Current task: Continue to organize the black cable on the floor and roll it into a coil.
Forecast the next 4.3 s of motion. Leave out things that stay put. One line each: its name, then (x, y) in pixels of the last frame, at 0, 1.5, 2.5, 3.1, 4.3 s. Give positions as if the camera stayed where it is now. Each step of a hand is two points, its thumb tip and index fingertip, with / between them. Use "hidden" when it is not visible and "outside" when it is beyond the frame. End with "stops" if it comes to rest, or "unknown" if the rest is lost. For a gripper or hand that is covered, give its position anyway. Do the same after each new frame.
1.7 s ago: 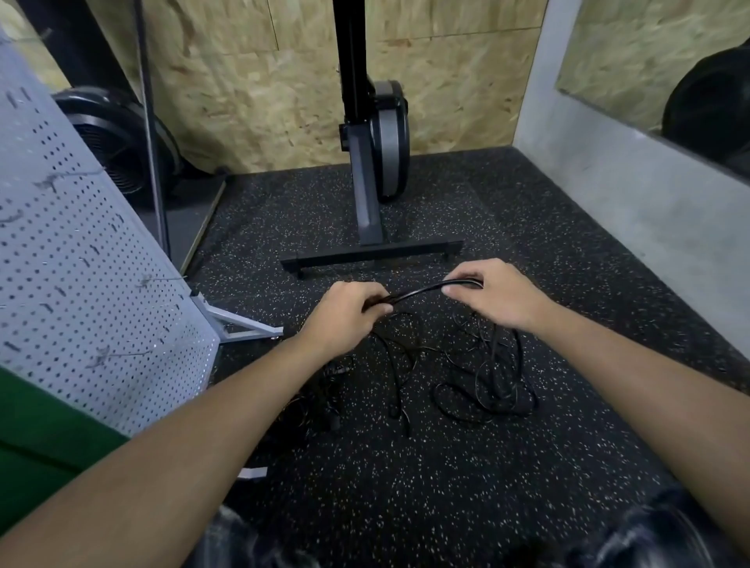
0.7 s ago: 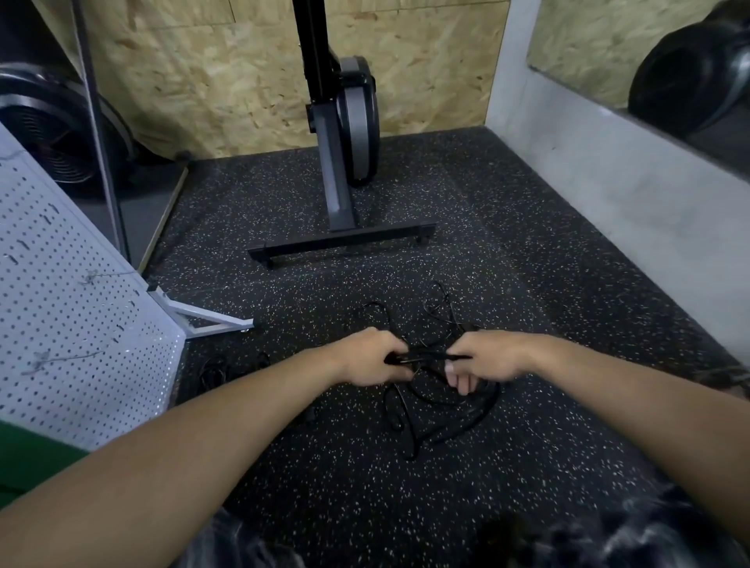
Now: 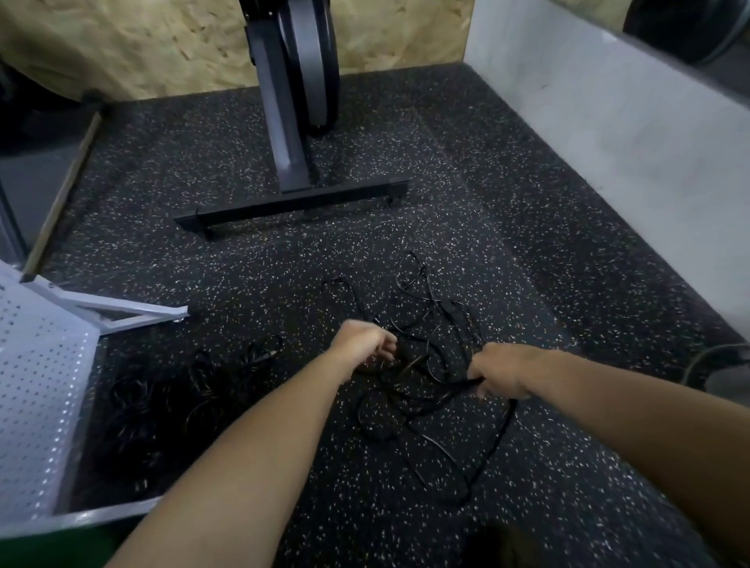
black power cable: (431, 398) (403, 379) (345, 370) (335, 356) (360, 339)
left hand: (372, 349)/(394, 347) (360, 212)/(349, 231) (305, 318)/(304, 329) (245, 279)/(258, 264) (326, 336)/(342, 340)
right hand: (482, 390)/(475, 387) (327, 342)/(338, 295) (330, 247)/(296, 229) (333, 256)/(292, 247) (318, 186)/(277, 199)

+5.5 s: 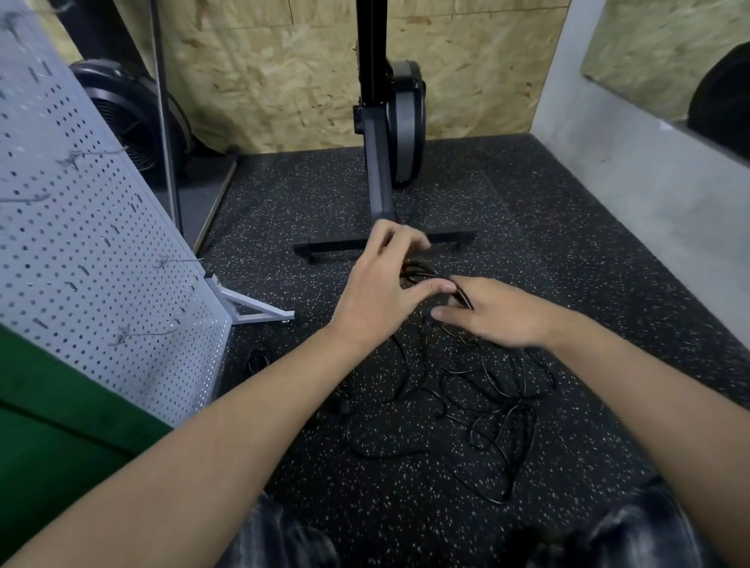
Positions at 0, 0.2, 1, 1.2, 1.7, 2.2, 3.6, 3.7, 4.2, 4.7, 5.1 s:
black power cable: (445, 340) (444, 340) (455, 351) (473, 328) (470, 312) (475, 304) (528, 278) (528, 280) (533, 302) (482, 306) (486, 305)
left hand: (451, 282)/(425, 257) (434, 285)/(437, 275) (446, 297)/(445, 280) (419, 295)/(421, 301) (430, 275)/(451, 255) (456, 287)/(442, 253) (444, 316)/(446, 306) (444, 318)/(440, 303) (451, 325)/(440, 320) (472, 292)/(457, 289) (479, 282)/(454, 276)
right hand: (427, 312)/(439, 313) (435, 318)/(446, 328) (436, 313)/(430, 330) (461, 274)/(460, 287) (450, 256)/(451, 277) (446, 269)/(440, 284) (528, 214)/(524, 218) (523, 217)/(520, 221) (506, 252)/(508, 261) (458, 330)/(453, 287) (449, 302)/(457, 309)

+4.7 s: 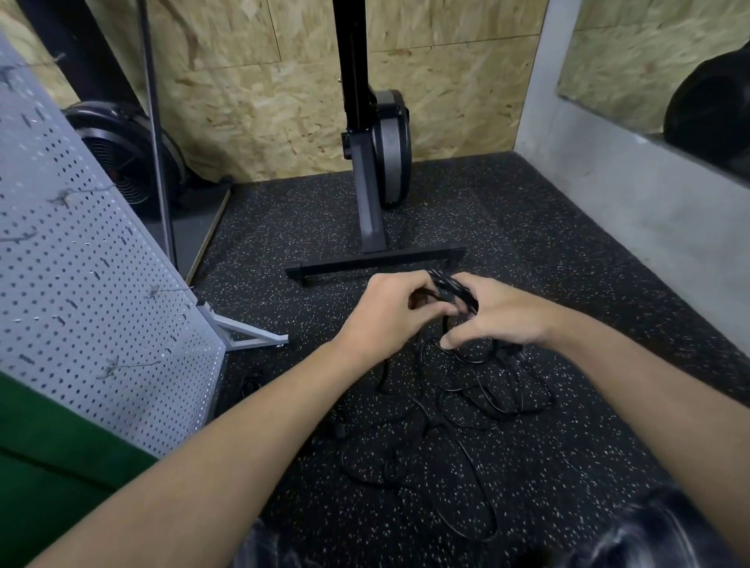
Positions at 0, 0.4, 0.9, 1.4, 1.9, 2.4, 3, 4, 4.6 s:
black power cable: (463, 322) (466, 321) (480, 309) (481, 308) (483, 291) (499, 290) (501, 294) (495, 300) (510, 291)
left hand: (452, 309)/(438, 307) (457, 298)/(433, 294) (426, 271)/(415, 298) (433, 283)/(436, 311) (452, 313)/(449, 345) (457, 340)/(456, 350) (465, 328)/(453, 335) (457, 341)/(450, 342) (433, 340)/(437, 357)
right hand: (440, 347)/(434, 305) (430, 320)/(438, 326) (436, 292)/(444, 311) (429, 286)/(432, 307) (447, 250)/(442, 273) (470, 238)/(468, 261) (475, 233)/(475, 260) (464, 259)/(458, 278) (479, 240)/(477, 259)

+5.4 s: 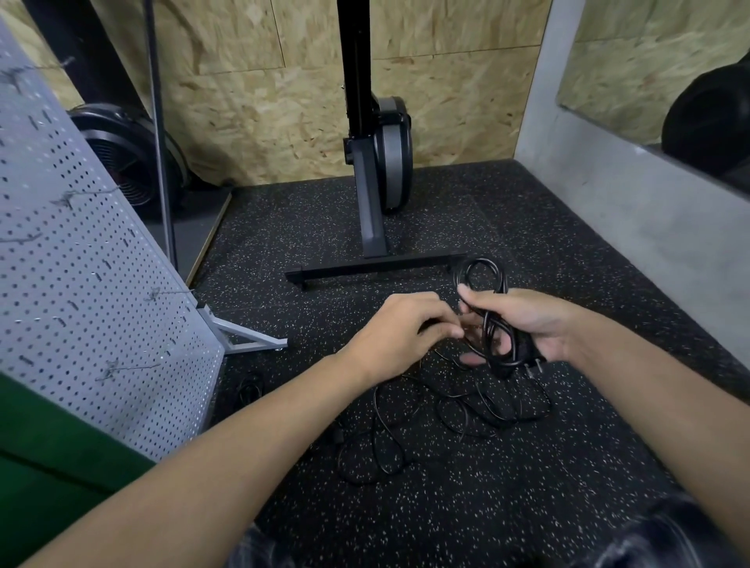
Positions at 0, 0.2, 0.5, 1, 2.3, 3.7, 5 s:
black power cable: (490, 328) (488, 333) (483, 333) (486, 332) (484, 337) (487, 329) (496, 300)
left hand: (458, 329)/(454, 327) (458, 329)/(440, 317) (449, 305)/(425, 300) (433, 313)/(435, 311) (445, 348)/(451, 345) (421, 280)/(436, 299) (449, 338)/(455, 355)
right hand: (452, 293)/(450, 319) (452, 302)/(438, 332) (444, 307)/(439, 330) (451, 304)/(438, 335) (449, 300)/(445, 356) (442, 310)/(441, 322) (462, 263)/(459, 281)

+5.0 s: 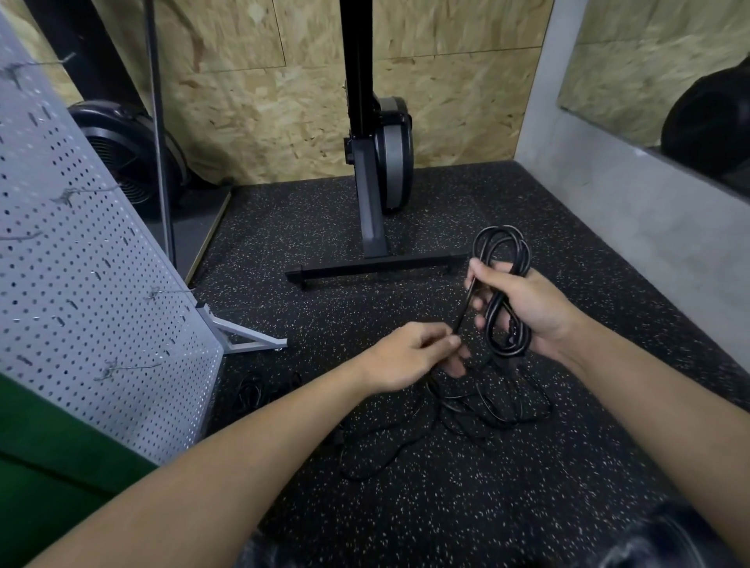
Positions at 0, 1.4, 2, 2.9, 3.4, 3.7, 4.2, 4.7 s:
black power cable: (500, 302) (539, 299) (549, 317) (536, 293) (534, 295) (531, 299) (542, 291) (520, 318)
left hand: (452, 340)/(458, 356) (415, 382)/(404, 387) (351, 396)/(345, 384) (475, 336)/(482, 346) (498, 337)/(485, 359) (507, 351)/(501, 359) (473, 365)/(469, 377) (492, 350)/(462, 344)
right hand: (467, 264)/(464, 282) (515, 254)/(510, 274) (520, 281)/(521, 303) (521, 237)/(512, 258) (519, 250)/(507, 270) (509, 251)/(498, 272) (524, 245)/(513, 265) (483, 278)/(478, 299)

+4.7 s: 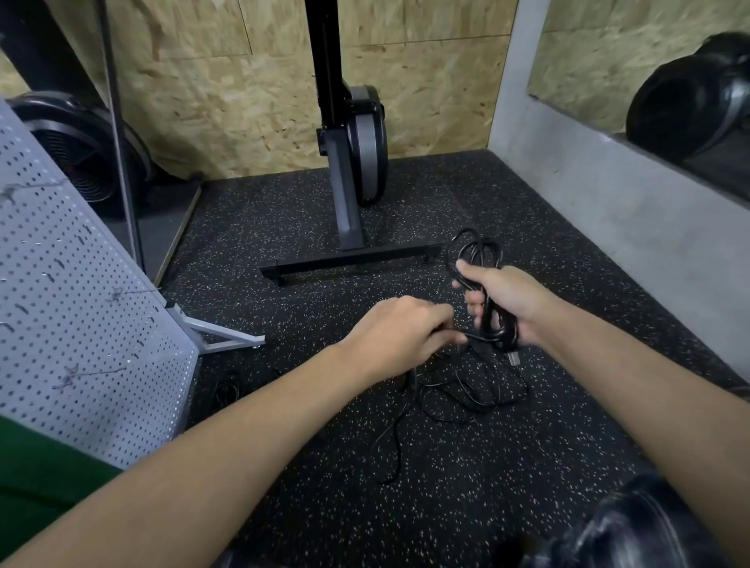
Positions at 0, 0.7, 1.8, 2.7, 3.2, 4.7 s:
black power cable: (490, 302) (469, 313) (482, 307) (479, 289) (463, 298) (484, 285)
left hand: (463, 335)/(435, 331) (441, 320)/(428, 315) (400, 310)/(382, 315) (408, 299)/(412, 328) (444, 300)/(435, 322) (451, 334)/(453, 361)
right hand: (453, 264)/(449, 285) (425, 280)/(448, 316) (436, 299)/(444, 314) (440, 258)/(430, 279) (420, 276)/(428, 300) (457, 246)/(448, 263)

